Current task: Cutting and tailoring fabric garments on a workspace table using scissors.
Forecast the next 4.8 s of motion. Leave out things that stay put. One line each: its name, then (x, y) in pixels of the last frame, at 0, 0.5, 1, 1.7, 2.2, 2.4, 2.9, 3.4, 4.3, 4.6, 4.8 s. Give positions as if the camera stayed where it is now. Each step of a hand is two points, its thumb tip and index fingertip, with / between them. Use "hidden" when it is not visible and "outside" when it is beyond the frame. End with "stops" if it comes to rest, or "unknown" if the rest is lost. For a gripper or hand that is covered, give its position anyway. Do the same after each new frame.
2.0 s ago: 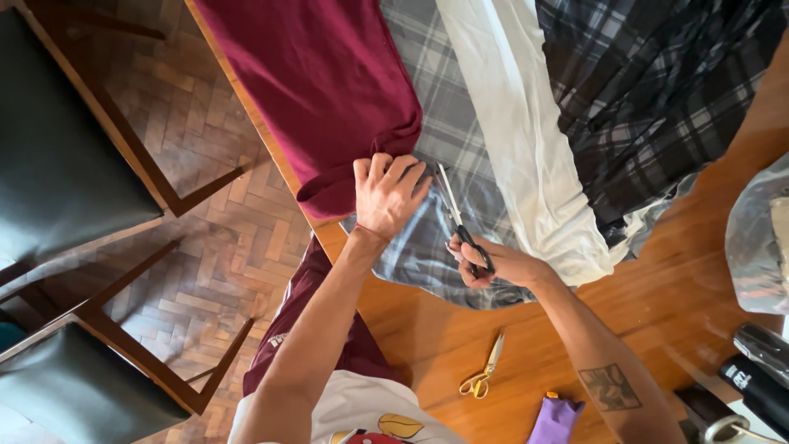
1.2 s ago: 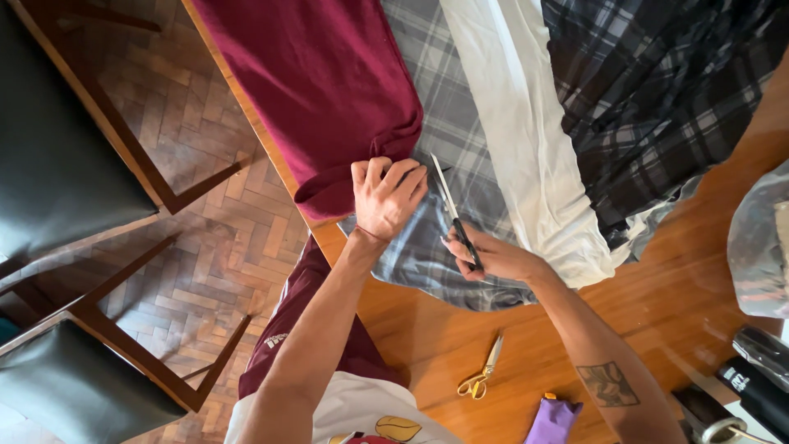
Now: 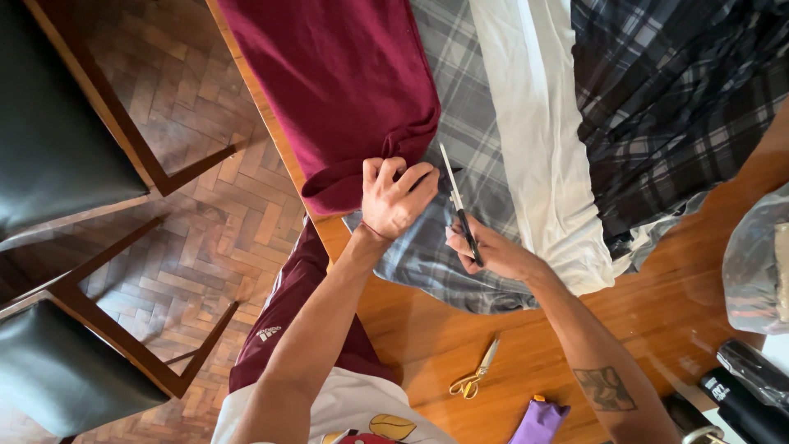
black-handled scissors: (459, 207) (457, 198) (455, 195) (456, 193) (458, 189) (458, 188) (461, 187) (462, 184) (460, 180) stops
maroon long-sleeved garment: (341, 86) (341, 86) (341, 86) (327, 64) (329, 61) (326, 62) (328, 62) (334, 59) stops
left hand: (431, 178)/(434, 173) (433, 180)/(435, 173) (433, 182)/(435, 173) (421, 139)/(412, 132) (404, 138)/(395, 133) (388, 147)/(380, 145) (387, 157)/(382, 148) (435, 190)/(437, 171) (446, 205)/(459, 176) stops
right hand: (451, 237)/(454, 241) (447, 228)/(454, 232) (447, 223)/(453, 226) (446, 222)/(454, 226) (449, 221)/(453, 222) (449, 220)/(454, 222) (453, 219)/(460, 220) (453, 217)/(460, 217) (451, 213)/(446, 200) (454, 212)/(456, 209) (452, 210)/(448, 202)

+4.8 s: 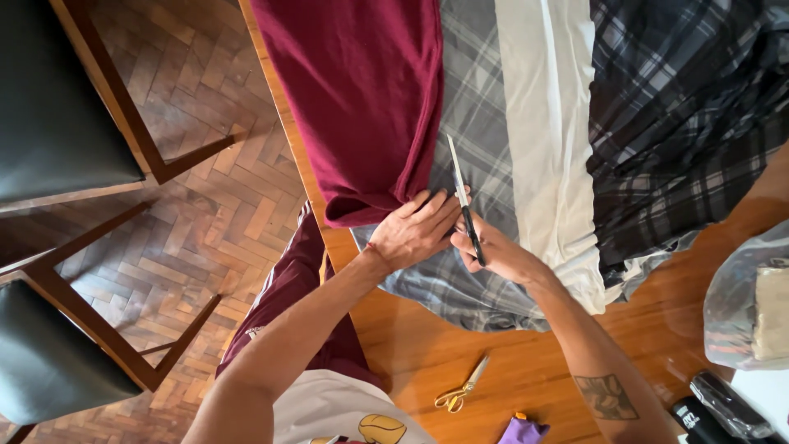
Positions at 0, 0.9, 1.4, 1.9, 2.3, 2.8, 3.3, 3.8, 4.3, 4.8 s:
black-handled scissors: (464, 202) (463, 185) (459, 171) (459, 159) (456, 151) (457, 148) (456, 153) (454, 149) (450, 148) (441, 145)
maroon long-sleeved garment: (357, 90) (357, 90) (357, 90) (357, 90) (357, 90) (357, 90) (355, 66) (345, 57) (333, 64) (267, 54)
left hand: (450, 234)/(460, 205) (453, 243)/(456, 217) (456, 243)/(455, 213) (458, 248)/(456, 218) (457, 250)/(459, 219) (459, 250)/(462, 222) (441, 139)/(425, 101) (413, 125)/(399, 95) (418, 165)/(425, 148) (434, 201)/(434, 175)
right hand: (454, 234)/(449, 228) (455, 211)/(454, 218) (452, 199)/(456, 213) (454, 186)/(457, 201) (451, 179)/(453, 195) (450, 173)/(454, 194) (455, 171)/(446, 188) (449, 173)/(453, 191) (442, 180)/(443, 186) (433, 173)/(427, 166)

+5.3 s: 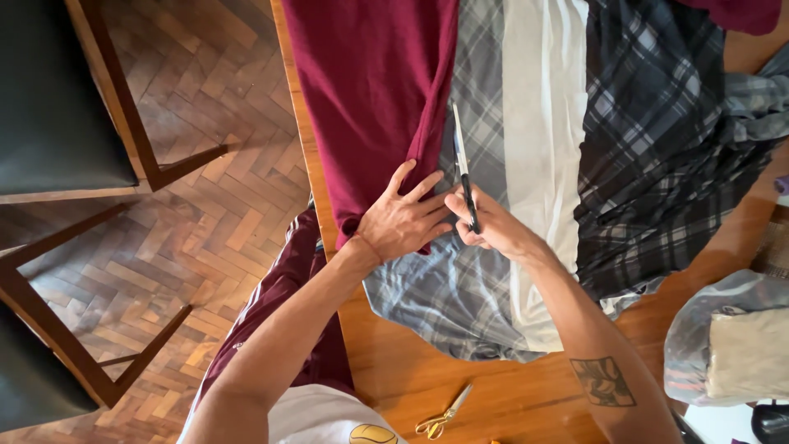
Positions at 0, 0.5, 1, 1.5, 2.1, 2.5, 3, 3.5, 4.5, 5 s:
black-handled scissors: (464, 169) (464, 164) (463, 150) (466, 142) (464, 127) (462, 114) (459, 152) (531, 264) (533, 104) (506, 169)
left hand: (450, 229)/(445, 211) (451, 228)/(449, 208) (451, 231)/(444, 214) (453, 230)/(448, 213) (453, 231)/(453, 210) (453, 230)/(459, 201) (439, 221)/(443, 209) (410, 176)/(408, 135) (417, 128)/(416, 82) (414, 133)/(416, 88)
right hand: (452, 197)/(454, 206) (457, 189)/(456, 202) (458, 175)/(460, 195) (460, 161)/(463, 187) (457, 144)/(460, 171) (454, 137)/(462, 164) (465, 174)/(460, 207) (494, 260)/(503, 261) (504, 114)/(493, 113) (488, 174)/(470, 166)

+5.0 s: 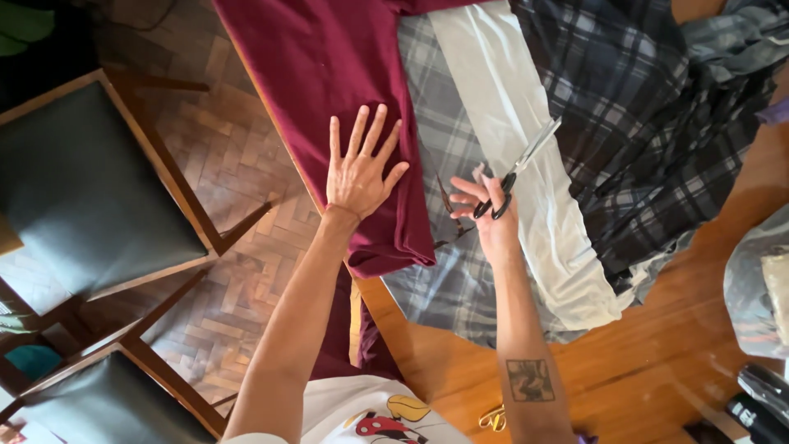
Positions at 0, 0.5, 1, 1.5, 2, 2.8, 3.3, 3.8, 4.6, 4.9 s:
black-handled scissors: (515, 170) (510, 193) (569, 272) (457, 264) (179, 249) outside outside outside outside outside
left hand: (409, 163)/(399, 120) (403, 158)/(391, 117) (388, 242)/(388, 211) (330, 332)/(346, 300) (121, 244)/(126, 199) outside outside outside outside outside
right hand: (497, 182)/(479, 175) (496, 206)/(474, 198) (547, 284)/(523, 271) (433, 291)/(402, 272) (155, 291)/(163, 292) outside outside outside outside outside

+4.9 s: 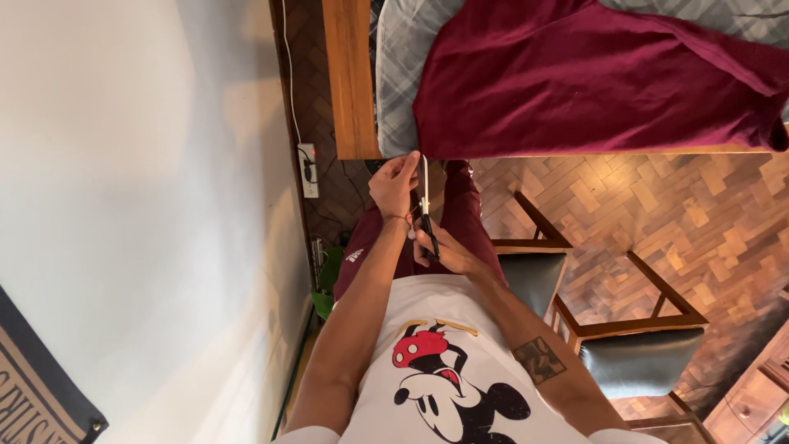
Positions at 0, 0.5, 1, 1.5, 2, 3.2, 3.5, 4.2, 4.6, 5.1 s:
black-handled scissors: (425, 210) (424, 204) (423, 202) (420, 200) (420, 195) (437, 134) (438, 117) (441, 92) (436, 84) (428, 70)
small gray fabric scrap: (411, 154) (411, 157) (409, 157) (406, 157) (404, 157) (414, 117) (414, 107) (415, 101) (406, 100) (402, 95)
left hand: (413, 153)/(414, 158) (412, 157)/(414, 161) (409, 158)/(413, 163) (407, 157)/(410, 162) (404, 157)/(406, 162) (413, 121)/(417, 125) (414, 112)/(417, 115) (416, 106)/(417, 108) (410, 107)/(412, 110) (408, 106)/(410, 109)
right hand: (419, 234)/(413, 236) (411, 227)/(409, 226) (411, 225)/(410, 227) (409, 223)/(411, 226) (411, 219)/(412, 223) (429, 159)/(438, 165) (432, 143)/(437, 149) (440, 116)/(448, 127) (440, 104)/(461, 113) (434, 92)/(453, 98)

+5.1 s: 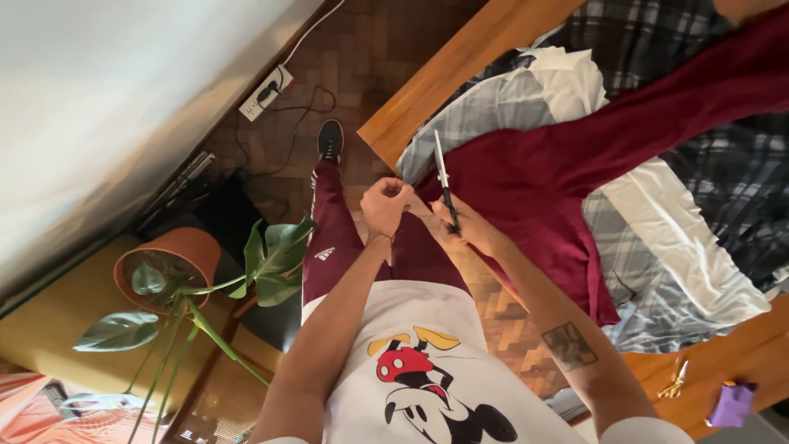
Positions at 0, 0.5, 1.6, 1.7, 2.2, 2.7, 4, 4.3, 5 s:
black-handled scissors: (445, 184) (449, 172) (519, 201) (508, 229) (453, 277) (363, 228) (363, 207) stops
small gray fabric scrap: (411, 173) (415, 160) (403, 101) (479, 52) hidden hidden hidden hidden hidden
left hand: (408, 184)/(406, 186) (406, 186)/(403, 188) (398, 98)/(395, 97) (498, 61)/(485, 47) (580, 52)/(573, 34) (387, 177)/(400, 171) (400, 187)/(412, 188) stops
right hand: (437, 203)/(442, 214) (442, 193)/(445, 207) (528, 230)/(495, 226) (514, 260)/(486, 252) (448, 303)/(427, 277) (354, 247)/(329, 242) (346, 219)/(328, 208) (346, 218)/(330, 207) (343, 213)/(332, 202)

